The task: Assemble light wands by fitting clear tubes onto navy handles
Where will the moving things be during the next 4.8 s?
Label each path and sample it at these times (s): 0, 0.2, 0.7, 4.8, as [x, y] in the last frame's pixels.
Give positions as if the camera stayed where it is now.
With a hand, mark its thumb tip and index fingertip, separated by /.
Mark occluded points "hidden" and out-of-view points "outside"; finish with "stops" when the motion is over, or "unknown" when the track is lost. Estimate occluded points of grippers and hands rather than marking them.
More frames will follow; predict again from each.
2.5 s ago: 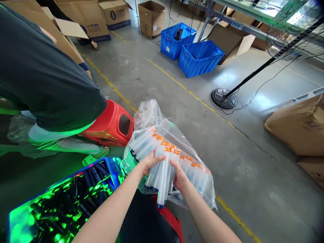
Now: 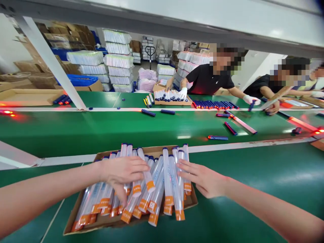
left hand: [128, 205]/[143, 181] [133, 234]/[148, 185] [159, 235]/[157, 196] [200, 175]/[219, 172]
right hand: [197, 182]/[177, 174] [190, 170]/[184, 159] [177, 179]/[173, 161] [217, 174]/[210, 161]

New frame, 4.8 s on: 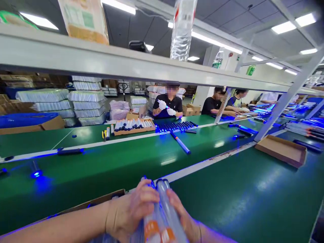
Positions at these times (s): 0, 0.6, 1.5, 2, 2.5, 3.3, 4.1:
second bundle of clear tubes: [159, 216] [165, 236] outside outside outside stops
left hand: outside/[157, 235] outside unknown
right hand: [163, 236]/[159, 210] outside [202, 199]/[200, 198] [195, 195]/[197, 201] [173, 189]/[175, 188] outside outside

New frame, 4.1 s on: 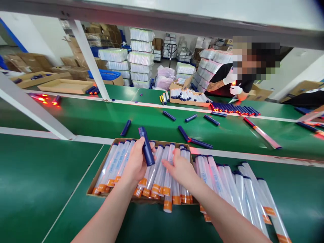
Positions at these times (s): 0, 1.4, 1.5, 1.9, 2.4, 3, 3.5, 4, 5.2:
second bundle of clear tubes: [235, 196] [248, 176] [250, 175] [242, 173] [225, 191] stops
navy wand handle: [146, 146] hidden hidden hidden [204, 183] [179, 215] [166, 218] [166, 219] [188, 145]
clear tube with orange band: hidden hidden hidden hidden hidden [147, 154] [149, 153] [146, 156] [180, 118]
navy wand handle: hidden hidden hidden hidden hidden [119, 113] [119, 113] [119, 113] [156, 111]
right hand: [166, 161]/[172, 157] [268, 185]/[283, 172] [260, 182]/[274, 167] [252, 174]/[262, 166] [246, 196]/[237, 185] outside/[170, 208] [153, 217]/[152, 200] [149, 216]/[150, 205] [155, 118]/[155, 115]

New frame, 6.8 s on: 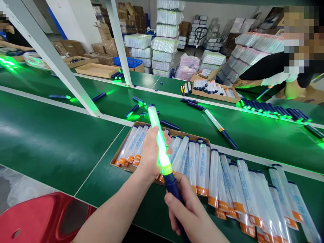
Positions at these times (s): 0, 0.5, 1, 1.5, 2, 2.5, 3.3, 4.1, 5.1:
navy wand handle: [176, 201] [174, 199] [170, 199] [239, 116] [272, 128] stops
clear tube with orange band: [159, 140] [160, 145] [161, 153] [225, 93] [253, 111] stops
navy wand handle: [170, 126] [170, 126] [170, 126] [170, 126] [239, 128] [210, 209] [177, 201] hidden [264, 146]
clear tube with orange band: hidden hidden hidden hidden [195, 141] [184, 137] [168, 141] hidden outside
navy wand handle: [99, 97] [99, 97] [99, 97] [99, 97] [99, 97] [99, 97] [99, 97] [99, 97] [188, 210]
clear tube with orange band: hidden hidden hidden hidden hidden hidden hidden [180, 148] [168, 142]
left hand: [160, 123]/[161, 133] [159, 126]/[158, 135] [168, 133]/[164, 139] [190, 154]/[186, 151] [194, 155]/[192, 144] [181, 119]/[177, 126] [174, 129]/[168, 132] [178, 149]/[177, 147] [174, 126]/[170, 131]
right hand: [166, 191]/[164, 183] [164, 189]/[164, 180] [162, 187]/[164, 178] [221, 120]/[223, 120] [223, 135]/[222, 132] [201, 201]/[190, 192] [172, 184]/[167, 182] unknown

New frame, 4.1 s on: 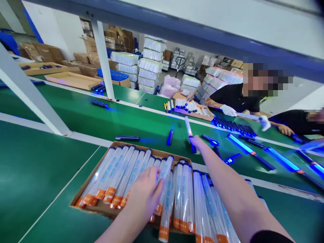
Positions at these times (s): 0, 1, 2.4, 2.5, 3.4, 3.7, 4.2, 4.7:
navy wand handle: [170, 137] outside [159, 242] [158, 238] [230, 159] stops
clear tube with orange band: [163, 177] [149, 174] [145, 179] [148, 175] [220, 148] stops
navy wand handle: [127, 138] [127, 138] [127, 138] [127, 138] [198, 182] [244, 210] outside outside
clear tube with orange band: hidden hidden hidden hidden [173, 174] [168, 171] [159, 178] [153, 175]
left hand: [162, 177]/[161, 174] [156, 157]/[152, 159] [153, 165]/[147, 171] [149, 162]/[148, 167] [168, 179]/[167, 174] [171, 164]/[170, 169] [162, 160]/[162, 161] [162, 162]/[155, 167]

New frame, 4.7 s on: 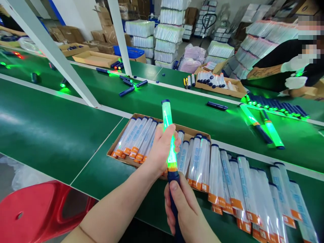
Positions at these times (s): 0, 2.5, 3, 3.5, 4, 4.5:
navy wand handle: [176, 202] [283, 132] stops
clear tube with orange band: [169, 135] [267, 112] stops
navy wand handle: [127, 91] [189, 213] [184, 202] [168, 192] [171, 179] hidden
clear tube with orange band: hidden [168, 141] [164, 136] [164, 133] [166, 137] [190, 102]
left hand: [178, 125]/[171, 131] [179, 130]/[175, 135] [173, 122]/[166, 129] [171, 124]/[164, 127] [170, 127]/[167, 132] [166, 159]/[169, 158]
right hand: [170, 179]/[163, 193] [178, 199]/[171, 181] [178, 182]/[167, 188] [165, 176]/[162, 187] [169, 161]/[168, 164] [174, 108]/[173, 104]

